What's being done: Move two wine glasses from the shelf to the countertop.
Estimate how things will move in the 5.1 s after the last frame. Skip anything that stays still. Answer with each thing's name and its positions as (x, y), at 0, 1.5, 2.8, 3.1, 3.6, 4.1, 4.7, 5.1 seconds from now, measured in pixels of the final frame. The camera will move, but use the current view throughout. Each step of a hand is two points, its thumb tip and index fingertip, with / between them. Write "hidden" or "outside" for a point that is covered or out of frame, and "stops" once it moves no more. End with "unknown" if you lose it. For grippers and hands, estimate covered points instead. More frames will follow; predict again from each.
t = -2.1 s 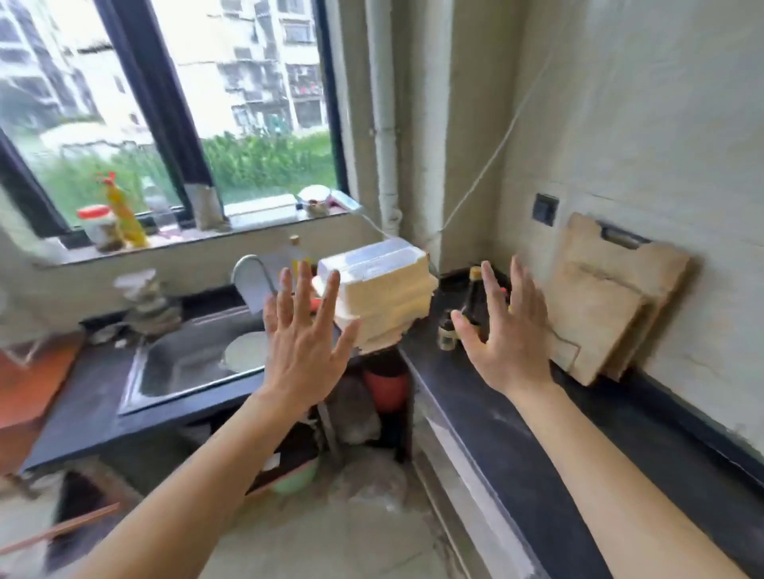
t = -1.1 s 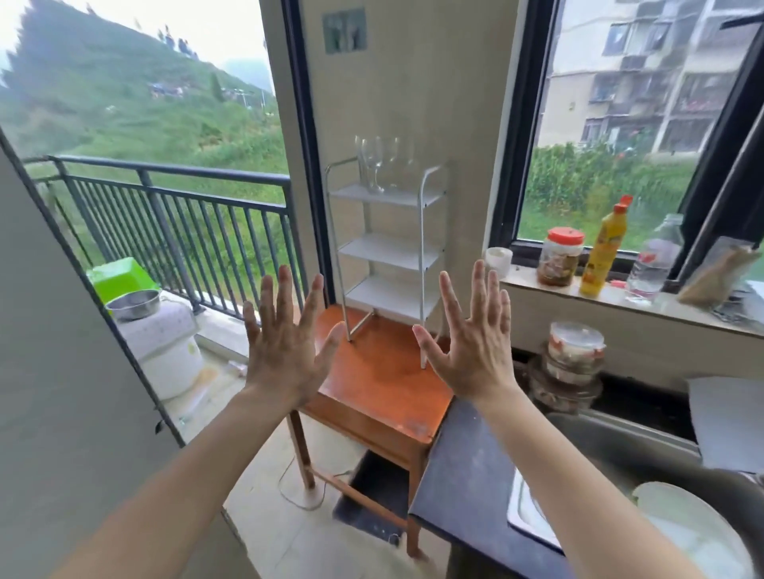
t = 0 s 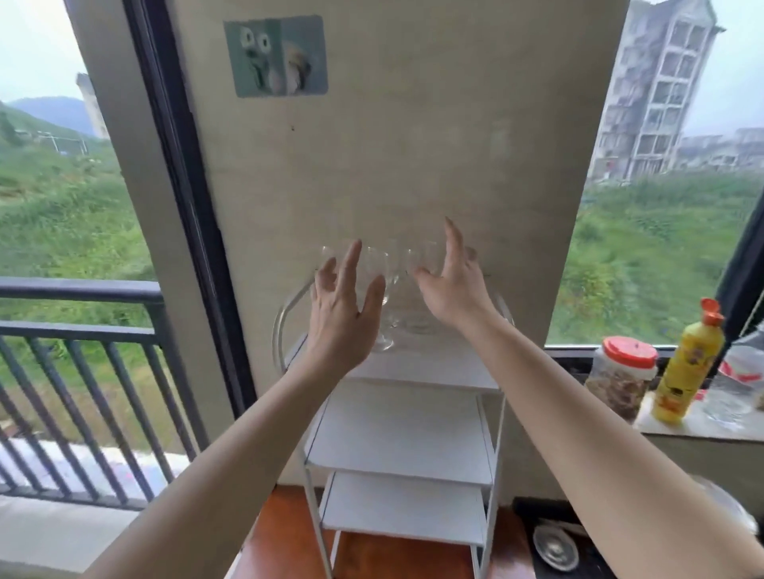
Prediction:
clear wine glass: (372, 293) outside hidden hidden hidden hidden hidden hidden

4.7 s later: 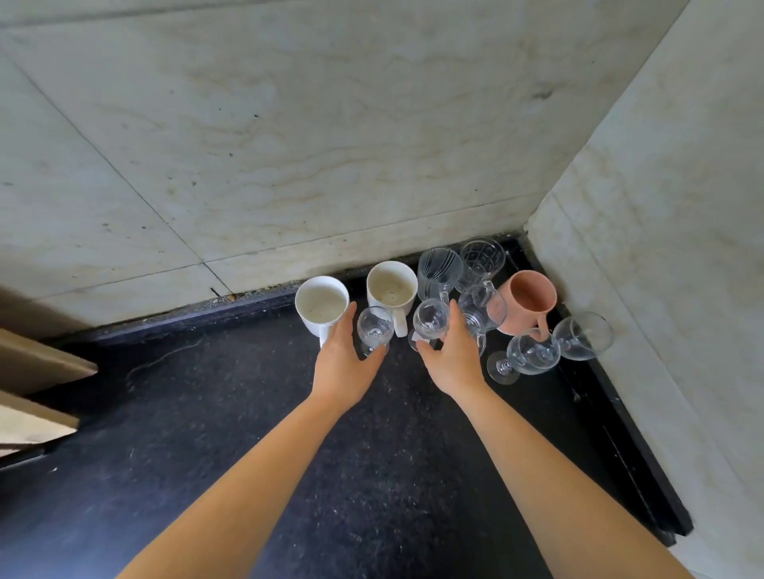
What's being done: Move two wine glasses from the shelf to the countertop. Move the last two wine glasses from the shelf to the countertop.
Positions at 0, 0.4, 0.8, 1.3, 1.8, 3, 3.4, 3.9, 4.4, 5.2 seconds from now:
left hand: (387, 346)/(354, 302) (287, 326)/(241, 268) unknown
right hand: (417, 339)/(453, 298) (421, 292)/(461, 237) outside unknown

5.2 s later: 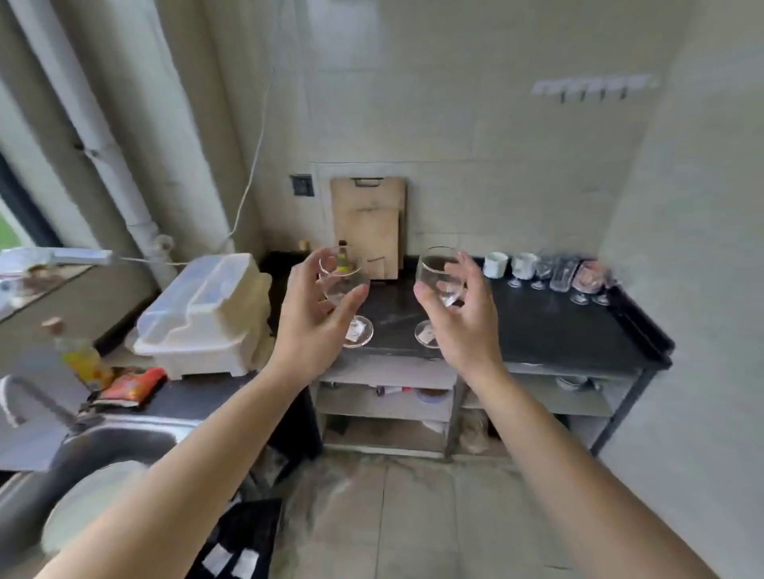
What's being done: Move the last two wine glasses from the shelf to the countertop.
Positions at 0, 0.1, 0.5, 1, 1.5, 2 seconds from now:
clear wine glass: (346, 290) (396, 286) (508, 232) (548, 252) (540, 280) (542, 280)
clear wine glass: (438, 290) (479, 292) (567, 240) (596, 257) (569, 287) (564, 288)
left hand: (360, 288)/(334, 256) (412, 283)/(388, 254) (522, 230)/(506, 210) (559, 249)/(548, 236) (553, 277)/(541, 266) (552, 279)/(548, 263)
right hand: (419, 286)/(452, 254) (466, 286)/(495, 260) (551, 230)/(569, 217) (585, 248)/(599, 237) (565, 278)/(575, 275) (559, 279)/(569, 276)

